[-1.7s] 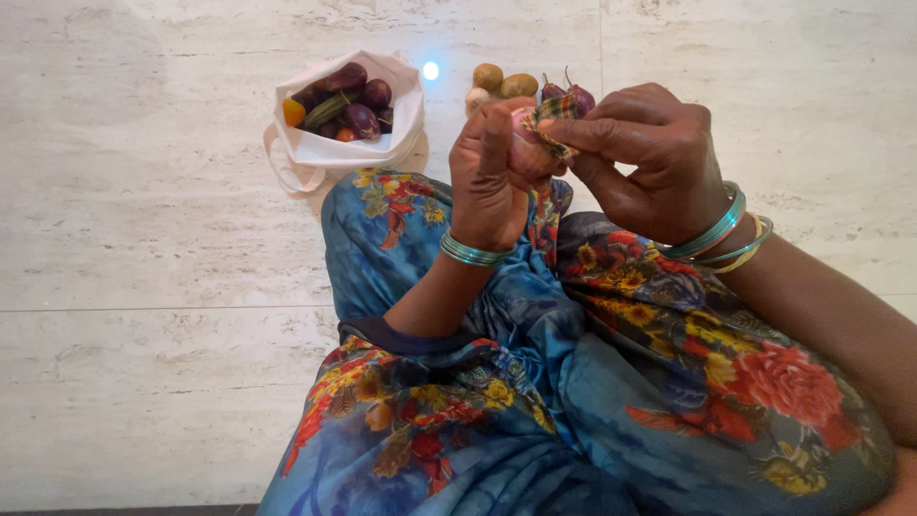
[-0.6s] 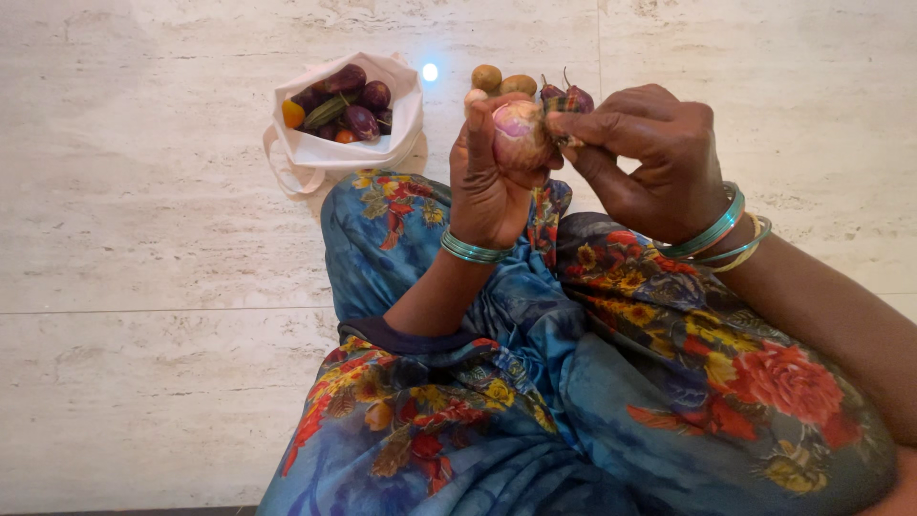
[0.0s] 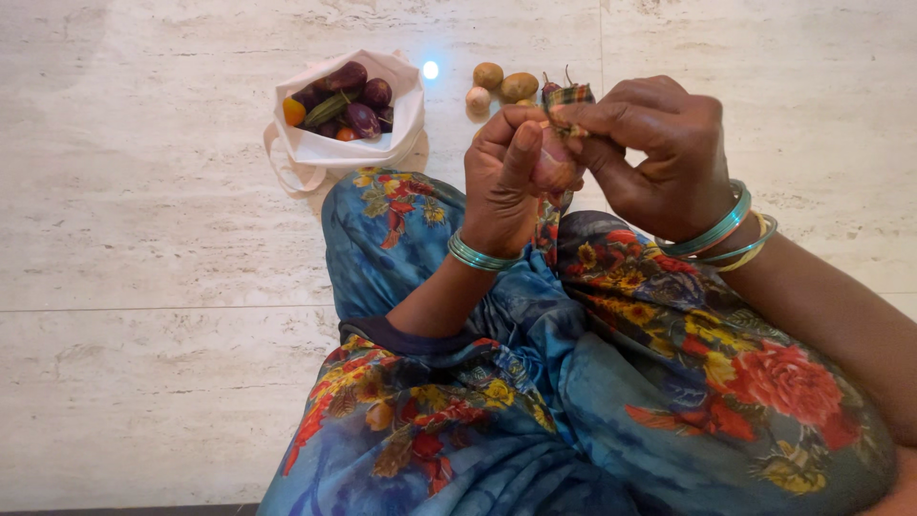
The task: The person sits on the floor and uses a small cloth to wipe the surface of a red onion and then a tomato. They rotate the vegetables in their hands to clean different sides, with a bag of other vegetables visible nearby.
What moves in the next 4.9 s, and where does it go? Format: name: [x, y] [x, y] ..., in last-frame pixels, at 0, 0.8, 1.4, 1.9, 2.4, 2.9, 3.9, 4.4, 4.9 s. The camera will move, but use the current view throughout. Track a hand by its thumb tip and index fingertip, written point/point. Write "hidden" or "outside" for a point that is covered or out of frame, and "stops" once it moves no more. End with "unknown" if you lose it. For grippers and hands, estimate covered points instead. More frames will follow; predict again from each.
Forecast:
red onion: [553, 158] [526, 135] [537, 153] [511, 130] [558, 162] [529, 142] [529, 141] [537, 150] [582, 161]
small plaid cloth: [567, 107] [557, 124] [566, 113] [559, 129] [568, 107] [560, 112] [558, 114] [560, 105] [574, 107]
left hand: [524, 127]/[550, 131] [483, 112]/[520, 104] [487, 130]/[528, 117] [457, 111]/[503, 94] [532, 137]/[546, 128] [488, 123]/[520, 111] [483, 122]/[527, 107] [495, 118]/[535, 89] [564, 145]/[594, 132]
right hand: [572, 138]/[566, 116] [556, 158]/[555, 137] [569, 136]/[574, 127] [558, 151]/[568, 140] [571, 134]/[576, 117] [565, 146]/[560, 113] [567, 153]/[558, 126] [565, 146]/[556, 119] [588, 121]/[576, 90]

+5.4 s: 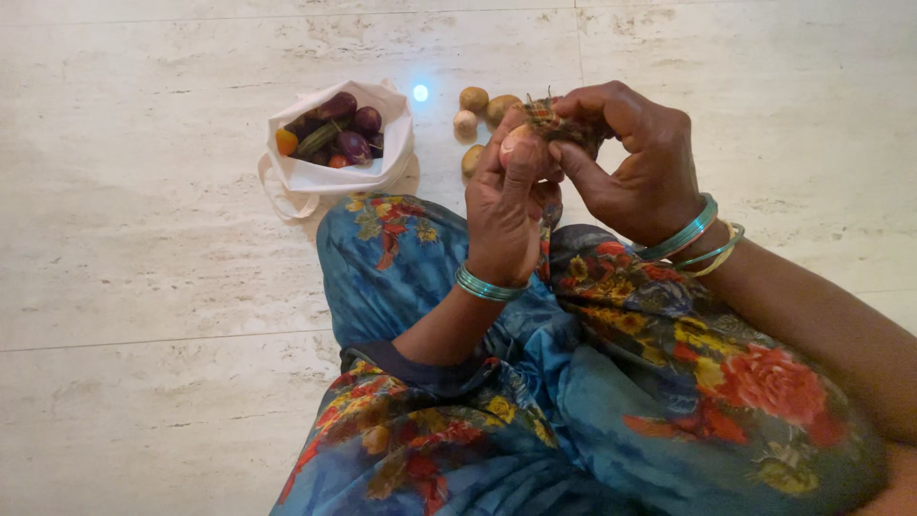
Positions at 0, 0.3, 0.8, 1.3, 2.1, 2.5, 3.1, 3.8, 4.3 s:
small plaid cloth: [556, 120] [549, 112] [544, 104] [544, 97] [544, 101] [550, 96] [550, 103] stops
left hand: [519, 137]/[528, 94] [517, 154]/[524, 109] [502, 152]/[510, 117] [529, 156]/[514, 113] [529, 164]/[505, 121] [538, 169]/[515, 123] [547, 172]/[509, 117] [528, 165]/[509, 128] [524, 162]/[518, 121]
right hand: [554, 145]/[563, 111] [551, 139]/[559, 126] [560, 132]/[551, 110] [565, 128]/[561, 112] [566, 130]/[561, 112] [576, 122]/[571, 103] [567, 132]/[564, 115] stops

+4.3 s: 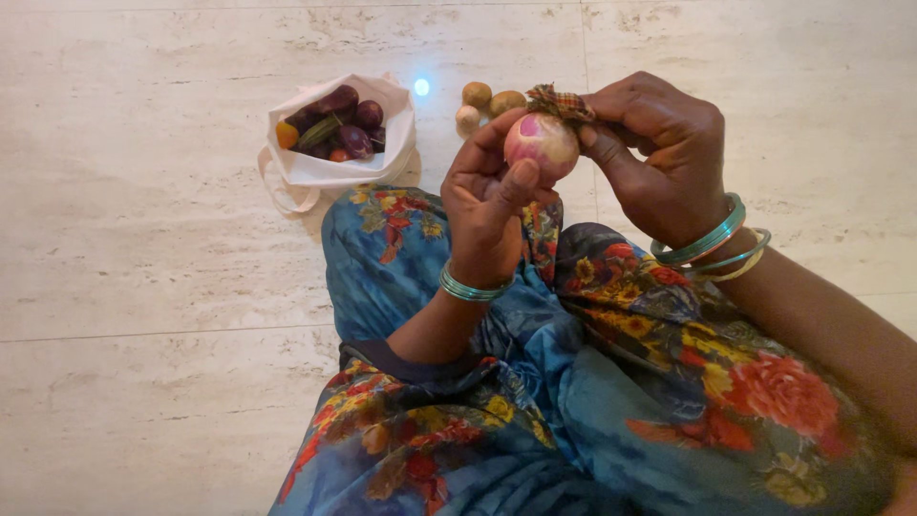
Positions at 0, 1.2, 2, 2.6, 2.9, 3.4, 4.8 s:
left hand: [529, 162]/[524, 119] [521, 151]/[543, 116] [517, 148]/[528, 114] [501, 139]/[524, 113] [536, 159]/[521, 103] [539, 160]/[508, 110] [514, 142]/[505, 104]
right hand: [579, 130]/[579, 121] [578, 126]/[568, 118] [573, 130]/[562, 117] [580, 128]/[560, 109] stops

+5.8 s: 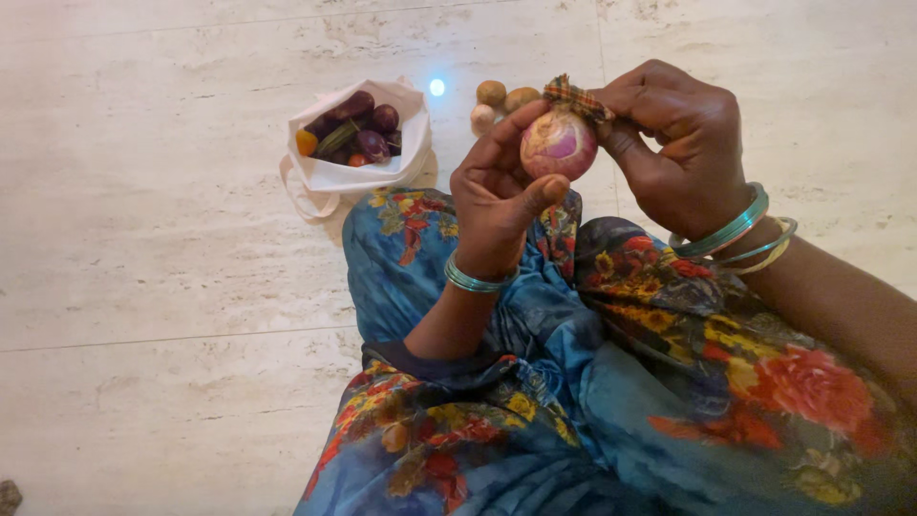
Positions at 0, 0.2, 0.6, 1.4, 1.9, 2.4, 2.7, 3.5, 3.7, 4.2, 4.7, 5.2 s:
red onion: [559, 146] [548, 129] [545, 134] [552, 129] [548, 126] [546, 129] [549, 131] [548, 128] [541, 125] [543, 121] [544, 130] [552, 130]
left hand: [564, 178]/[539, 110] [519, 155]/[523, 95] [556, 158]/[525, 97] [530, 148]/[532, 101] [534, 141]/[531, 102] [542, 147]/[528, 104] [554, 152]/[533, 106] [553, 154]/[534, 104] [552, 145]/[526, 95] [537, 143]/[522, 97] [522, 140]/[521, 101] [541, 151]/[523, 108]

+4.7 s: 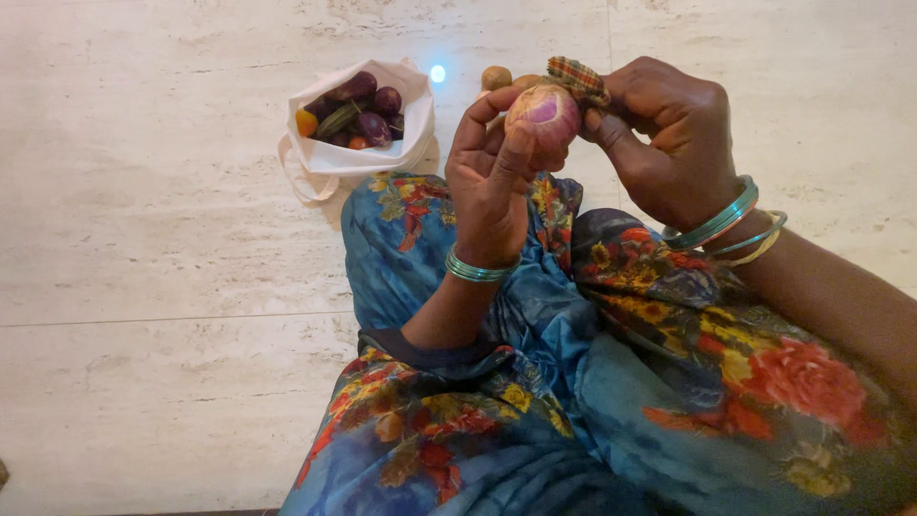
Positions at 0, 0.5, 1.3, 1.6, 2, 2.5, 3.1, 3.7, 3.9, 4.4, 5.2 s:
small plaid cloth: [577, 79] [583, 77] [581, 82] [580, 86] [577, 84] [577, 83] [576, 85] [577, 85] [574, 83] [567, 95] [576, 90]
left hand: [520, 130]/[519, 90] [539, 141]/[522, 98] [526, 135]/[525, 93] [531, 137]/[522, 99] [550, 144]/[532, 90] [546, 144]/[530, 88] [549, 144]/[531, 93] [532, 137]/[522, 89] [550, 147]/[520, 89] [550, 151]/[526, 100] [542, 141]/[523, 99]
right hand: [585, 114]/[590, 110] [594, 110]/[594, 109] [587, 117]/[591, 106] [587, 121]/[589, 108] [585, 118]/[590, 111] [586, 119]/[587, 109] [585, 120]/[589, 106] [585, 119]/[585, 103] [580, 118]/[580, 102] [575, 125]/[571, 108] [578, 123]/[583, 116]

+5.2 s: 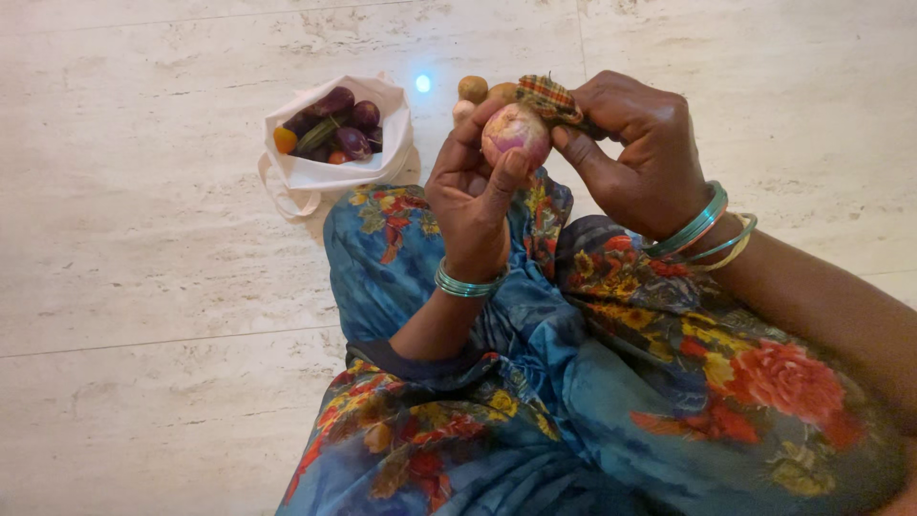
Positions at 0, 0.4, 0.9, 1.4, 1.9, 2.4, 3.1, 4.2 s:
red onion: [514, 138] [507, 127] [509, 129] [516, 127] [515, 125] [513, 127] [505, 124] [530, 128]
left hand: [518, 149]/[499, 108] [514, 152]/[480, 99] [514, 154]/[479, 106] [503, 145]/[492, 108] [493, 146]/[482, 107] [501, 155]/[494, 106] [505, 148]/[490, 92] [520, 158]/[498, 101]
right hand: [553, 131]/[558, 124] [548, 132]/[553, 118] [550, 133]/[552, 119] [551, 131]/[554, 109] [551, 128]/[554, 113] [550, 126]/[561, 126] [550, 127]/[558, 128] [570, 114]/[573, 125]

